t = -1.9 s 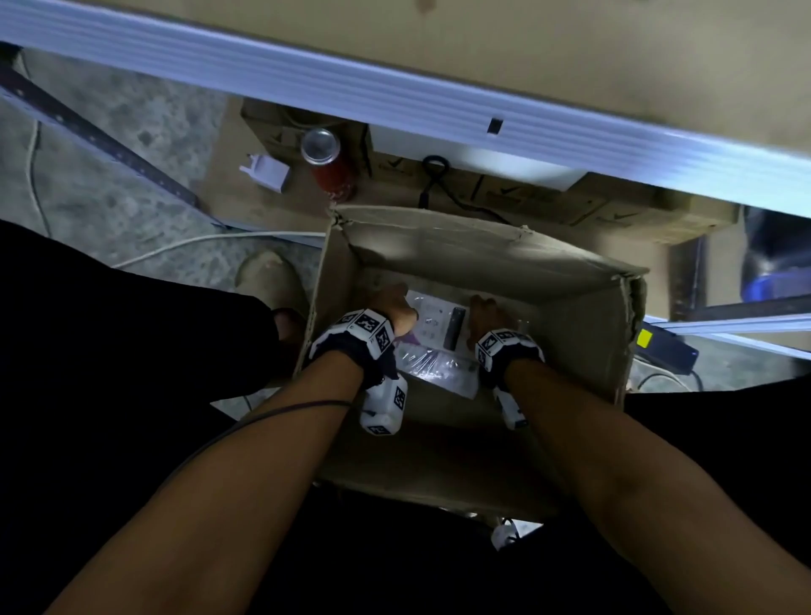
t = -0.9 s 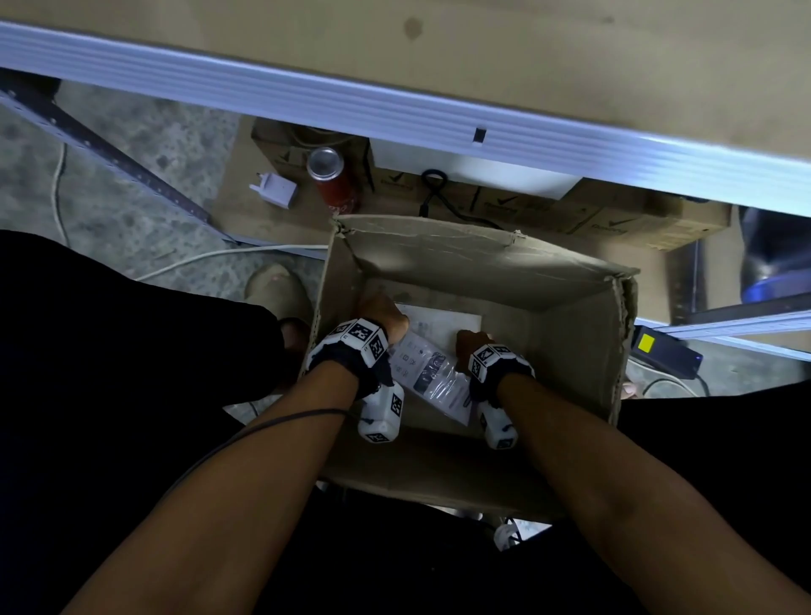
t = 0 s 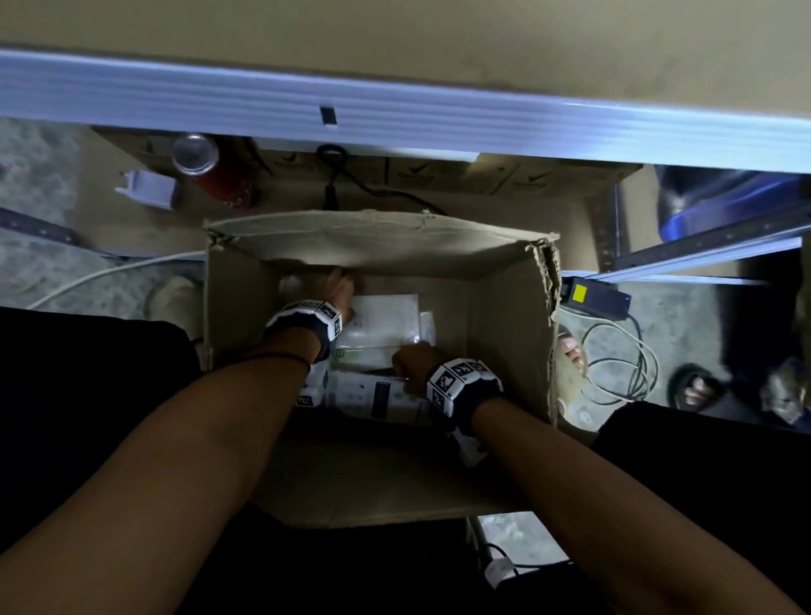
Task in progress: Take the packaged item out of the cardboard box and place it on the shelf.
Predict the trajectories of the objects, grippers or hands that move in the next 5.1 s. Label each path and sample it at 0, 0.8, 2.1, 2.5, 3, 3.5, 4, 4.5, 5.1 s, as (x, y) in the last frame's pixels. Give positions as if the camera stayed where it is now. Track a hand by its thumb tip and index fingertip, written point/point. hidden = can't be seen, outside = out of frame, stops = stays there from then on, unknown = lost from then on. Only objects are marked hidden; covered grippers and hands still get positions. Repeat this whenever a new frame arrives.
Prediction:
white packet with green ENE label: (378, 325) (388, 345) (359, 256) (311, 42) outside hidden outside outside outside
purple and white stocking packet: (378, 398) (384, 400) (402, 350) (487, 243) outside outside hidden outside hidden
left hand: (351, 309)/(349, 279) (351, 328)/(358, 315) (297, 271)/(297, 234) outside unknown
right hand: (412, 381)/(407, 371) (420, 383)/(415, 374) (480, 320)/(475, 283) (639, 171)/(638, 128) outside outside outside outside outside

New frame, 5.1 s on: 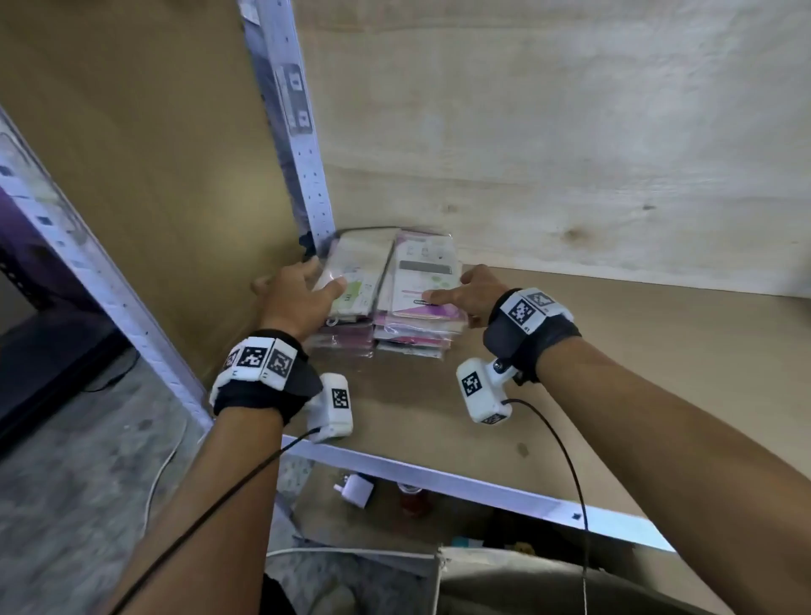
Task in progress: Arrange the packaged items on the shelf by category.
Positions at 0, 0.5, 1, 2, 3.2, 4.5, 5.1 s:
white packet with green ENE label: (356, 271) (375, 273) stops
purple and white stocking packet: (423, 275) (495, 299) (567, 255) (688, 379) (737, 353) outside outside
left hand: (346, 279)/(328, 267) (446, 317)/(450, 262) (547, 266)/(537, 272) (601, 268)/(605, 282) (681, 340)/(656, 349) outside/(794, 346) (773, 340)/(744, 322)
right hand: (419, 294)/(444, 292) (507, 283)/(508, 277) (659, 187)/(627, 238) (751, 399)/(748, 390) (780, 383)/(769, 373) outside outside

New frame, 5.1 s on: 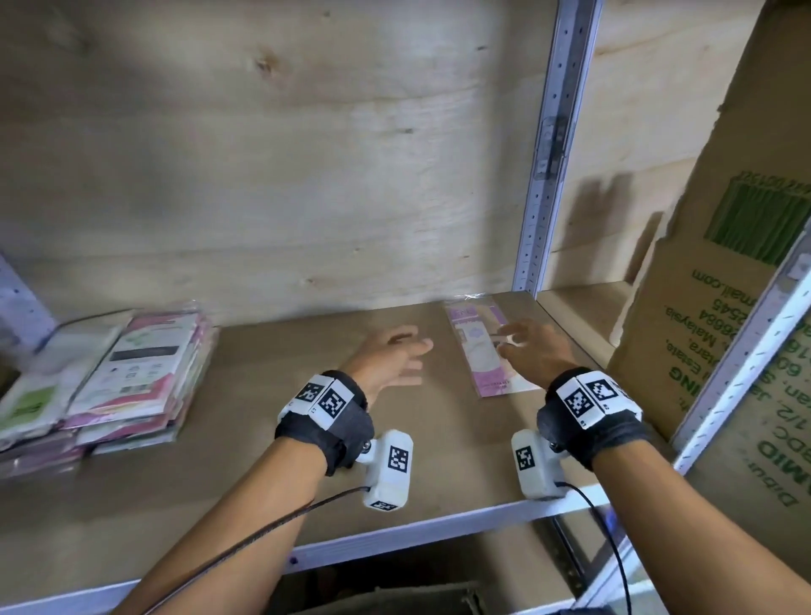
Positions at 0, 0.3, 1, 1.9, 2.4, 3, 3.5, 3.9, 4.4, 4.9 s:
pink packet of beige stockings: (137, 365) (137, 365) (147, 363) (283, 351) (365, 368) (378, 406) (362, 408) (353, 402) (376, 353) (405, 366)
left hand: (429, 342)/(421, 330) (255, 320)/(260, 326) (56, 346)/(64, 356) (266, 324)/(281, 347) (337, 356)/(342, 356) (299, 341)/(299, 361) (278, 339)/(278, 380) (284, 338)/(301, 363) (347, 375)/(345, 386) (394, 395)/(384, 377)
right hand: (500, 347)/(497, 334) (370, 363)/(363, 361) (133, 396)/(174, 389) (331, 402)/(326, 374) (410, 383)/(411, 376) (434, 415)/(425, 404) (424, 409)/(411, 395) (418, 405)/(407, 391) (409, 380)/(413, 370) (421, 385)/(441, 383)

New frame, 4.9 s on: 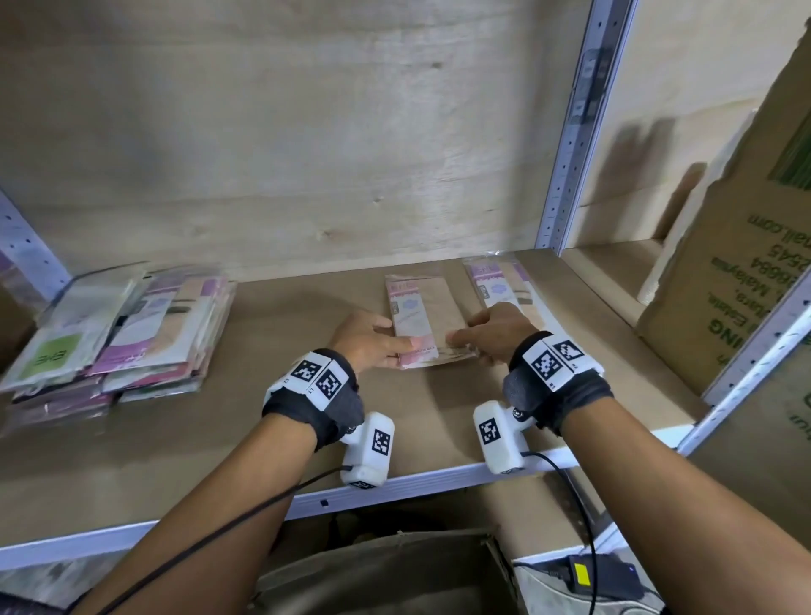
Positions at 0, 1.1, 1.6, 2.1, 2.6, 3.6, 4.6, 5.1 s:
pink packet of beige stockings: (428, 320) (429, 298) stops
purple and white stocking packet: (160, 320) (160, 320) (158, 321) (156, 322) (246, 335) (410, 336) (426, 327) (480, 274)
left hand: (419, 348)/(407, 331) (415, 329)/(393, 317) (207, 292)/(210, 289) (79, 318)/(83, 313) (201, 320)/(193, 330) (320, 265)/(318, 298) (327, 262)/(334, 290) (475, 291)/(467, 301)
right hand: (446, 339)/(465, 338) (463, 315)/(470, 306) (307, 323)/(301, 324) (160, 351)/(214, 337) (284, 339)/(294, 328) (470, 330)/(464, 325) (486, 323)/(484, 318) (527, 297)/(536, 287)

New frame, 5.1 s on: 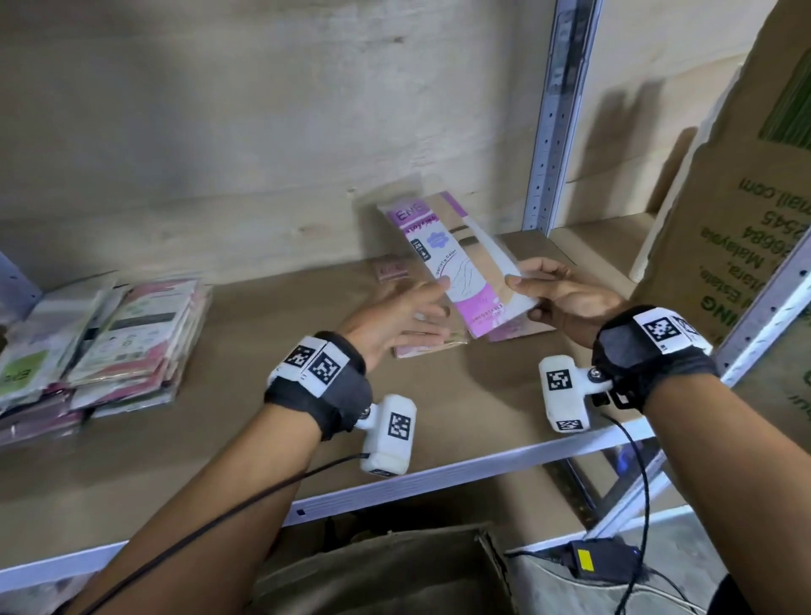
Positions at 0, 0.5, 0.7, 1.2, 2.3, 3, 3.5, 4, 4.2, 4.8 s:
purple and white stocking packet: (456, 262) (499, 268) (505, 282) (504, 284) (484, 278) stops
pink packet of beige stockings: (137, 330) (137, 330) (137, 330) (137, 330) (137, 330) (146, 341) (213, 306) (307, 325) (330, 335) (340, 346)
left hand: (449, 281)/(444, 292) (492, 304)/(475, 297) (498, 312)/(468, 302) (492, 307)/(468, 295) (106, 308)/(104, 311) (60, 339)/(61, 343) (178, 278)/(208, 307) (279, 320)/(283, 315) (285, 313)/(289, 308) (232, 288)/(234, 327)
right hand: (507, 283)/(516, 272) (522, 291)/(543, 288) (523, 305)/(545, 298) (526, 310)/(546, 292) (240, 337)/(244, 339) (175, 364)/(197, 370) (277, 328)/(290, 323) (360, 318)/(375, 302) (379, 330)/(383, 327) (400, 327)/(393, 330)

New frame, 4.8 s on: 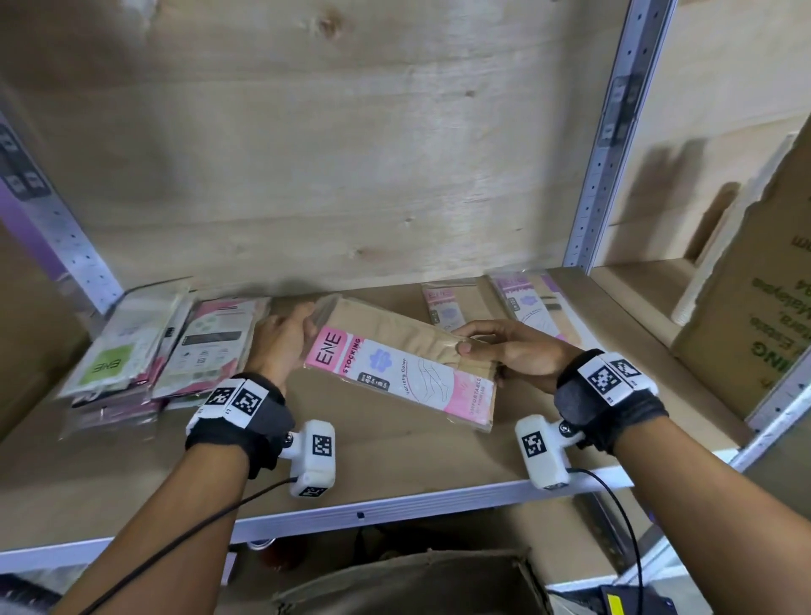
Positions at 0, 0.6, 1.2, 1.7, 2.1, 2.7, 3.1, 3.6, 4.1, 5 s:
pink packet of beige stockings: (400, 361) (406, 352) (445, 296) (466, 309) (467, 322) (456, 318) stops
pink packet of black stockings: (210, 345) (210, 345) (210, 345) (210, 345) (210, 345) (210, 345) (210, 345) (212, 345) (250, 365) (393, 337)
left hand: (308, 301)/(309, 336) (324, 304)/(337, 333) (442, 336)/(436, 330) (463, 353)/(454, 336) (466, 361)/(447, 344) (450, 345)/(416, 329) (297, 310)/(293, 316) (131, 339)/(134, 347) (200, 339)/(200, 348) (362, 315)/(363, 314)
right hand: (458, 348)/(451, 350) (467, 343)/(457, 340) (478, 316)/(483, 314) (494, 340)/(501, 321) (496, 354)/(504, 333) (495, 337)/(504, 320) (381, 340)/(377, 334) (194, 355)/(245, 363) (275, 377)/(281, 375) (452, 333)/(453, 324)

